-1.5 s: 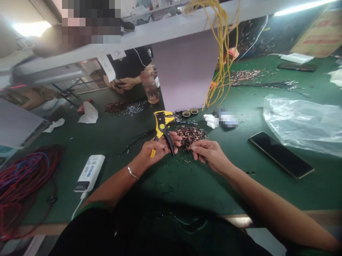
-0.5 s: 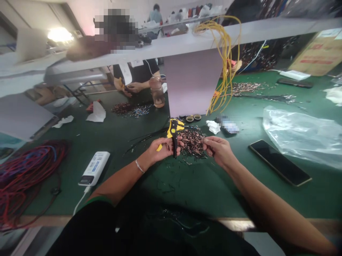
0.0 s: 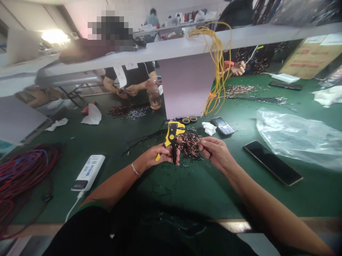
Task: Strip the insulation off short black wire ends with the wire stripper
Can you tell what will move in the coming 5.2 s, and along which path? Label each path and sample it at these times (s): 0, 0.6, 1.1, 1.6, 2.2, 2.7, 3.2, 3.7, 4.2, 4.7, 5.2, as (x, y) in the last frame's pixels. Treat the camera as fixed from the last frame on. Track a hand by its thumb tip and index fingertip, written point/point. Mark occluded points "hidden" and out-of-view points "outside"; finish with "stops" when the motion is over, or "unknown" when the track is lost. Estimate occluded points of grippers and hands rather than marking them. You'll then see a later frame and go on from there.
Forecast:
yellow and black wire stripper: (172, 137) (172, 142) (173, 144) (171, 141) (174, 143) (173, 141) (174, 143) (173, 140) (173, 139) (180, 144) (177, 147)
short black wire: (198, 142) (198, 141) (198, 141) (205, 139) (202, 144) (203, 142) (201, 143) (200, 147) (199, 150) (195, 153) (193, 154)
left hand: (167, 154)/(180, 143) (166, 161)/(183, 149) (166, 163)/(183, 152) (165, 160)/(181, 147) (166, 162)/(184, 148) (165, 161)/(183, 147) (165, 163)/(185, 150) (166, 160)/(182, 146) (166, 155)/(182, 144) (177, 166)/(188, 153) (176, 170)/(186, 156)
right hand: (201, 142)/(202, 143) (202, 142)/(201, 142) (201, 143)/(201, 143) (208, 140)/(208, 140) (204, 147)/(199, 147) (206, 144)/(204, 143) (205, 145)/(204, 143) (203, 149)/(199, 150) (203, 151)/(198, 156) (200, 153)/(194, 157) (198, 157)/(191, 159)

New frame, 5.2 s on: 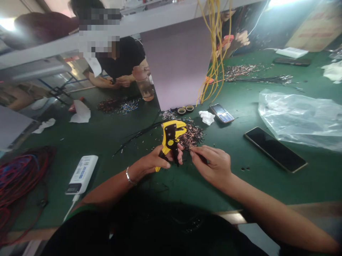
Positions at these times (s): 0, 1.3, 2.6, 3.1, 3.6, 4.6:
short black wire: (189, 149) (187, 151) (194, 142) stops
left hand: (171, 168)/(181, 151) (175, 163)/(177, 156) (169, 162)/(176, 151) (164, 168)/(178, 159) (167, 171)/(178, 160) (173, 168)/(175, 163)
right hand: (194, 152)/(186, 155) (193, 153)/(186, 156) (196, 145)/(194, 145) (198, 141)/(196, 143) stops

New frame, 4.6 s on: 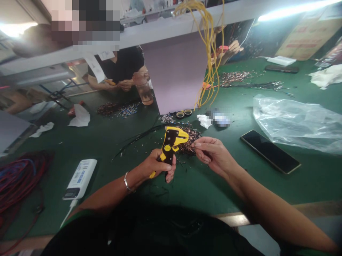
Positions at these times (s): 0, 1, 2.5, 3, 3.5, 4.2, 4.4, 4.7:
yellow and black wire stripper: (167, 148) (158, 134) (161, 132) (162, 139) (161, 140) (162, 141) stops
short black wire: (191, 144) (187, 149) (194, 139) (195, 141) (194, 141) (182, 147) stops
left hand: (173, 170)/(174, 165) (166, 152)/(167, 144) (168, 151)/(167, 143) (163, 162)/(173, 148) (162, 164)/(172, 149) (162, 166)/(172, 152) (163, 166)/(173, 151) (165, 165)/(173, 150)
right hand: (195, 145)/(195, 147) (190, 149)/(189, 150) (196, 142)/(197, 143) (199, 143)/(196, 144) (198, 143)/(193, 144) (186, 149)/(181, 155) stops

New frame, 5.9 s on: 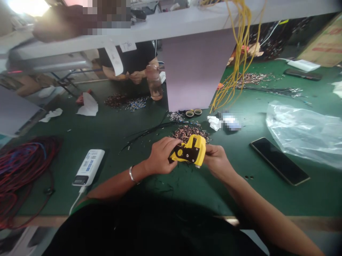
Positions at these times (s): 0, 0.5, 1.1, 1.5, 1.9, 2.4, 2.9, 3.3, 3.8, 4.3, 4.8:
yellow and black wire stripper: (182, 152) (180, 148) (180, 145) (180, 151) (179, 151) (179, 144) (177, 141) (176, 139) (175, 143) stops
short black wire: (192, 150) (195, 151) (188, 151) (196, 152) (195, 153) (188, 152) (189, 150) (198, 143) (198, 144) stops
left hand: (175, 158)/(183, 143) (176, 157)/(181, 143) (175, 156)/(178, 149) (174, 158)/(180, 145) (175, 158)/(179, 148) (176, 154)/(176, 153) (179, 157)/(179, 152) (168, 159)/(181, 155) (166, 162)/(180, 160) stops
right hand: (192, 154)/(188, 156) (191, 154)/(190, 156) (191, 153)/(187, 155) (192, 156)/(188, 156) (191, 156)/(188, 158) (191, 155)/(188, 157) (191, 153)/(188, 154) (201, 145)/(197, 146) (203, 146)/(199, 148) stops

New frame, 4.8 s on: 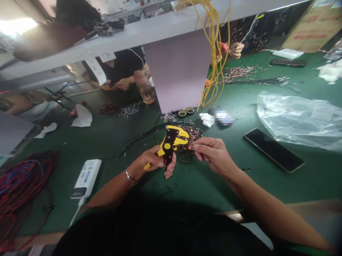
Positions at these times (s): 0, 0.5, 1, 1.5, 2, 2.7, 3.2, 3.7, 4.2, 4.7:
yellow and black wire stripper: (167, 146) (167, 146) (167, 146) (167, 145) (167, 146) (167, 147) (167, 146) (165, 142) (162, 136) (163, 138)
left hand: (162, 166)/(174, 163) (162, 166)/(174, 163) (163, 166)/(174, 163) (164, 166)/(173, 163) (162, 166)/(173, 162) (164, 167)/(173, 163) (166, 166)/(172, 163) (166, 162)/(169, 159) (164, 156)/(171, 149) (163, 160)/(174, 151)

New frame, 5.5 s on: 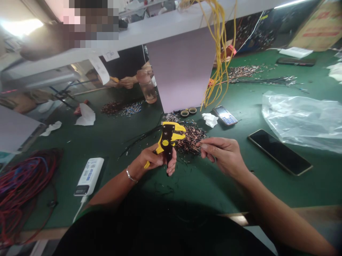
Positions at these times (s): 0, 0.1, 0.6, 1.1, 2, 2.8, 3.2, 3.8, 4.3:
left hand: (160, 165)/(175, 159) (160, 166)/(176, 160) (163, 166)/(175, 161) (164, 165)/(174, 162) (167, 163)/(173, 159) (159, 165)/(175, 160) (161, 166)/(175, 161) (164, 167)/(174, 162) (166, 167)/(172, 163)

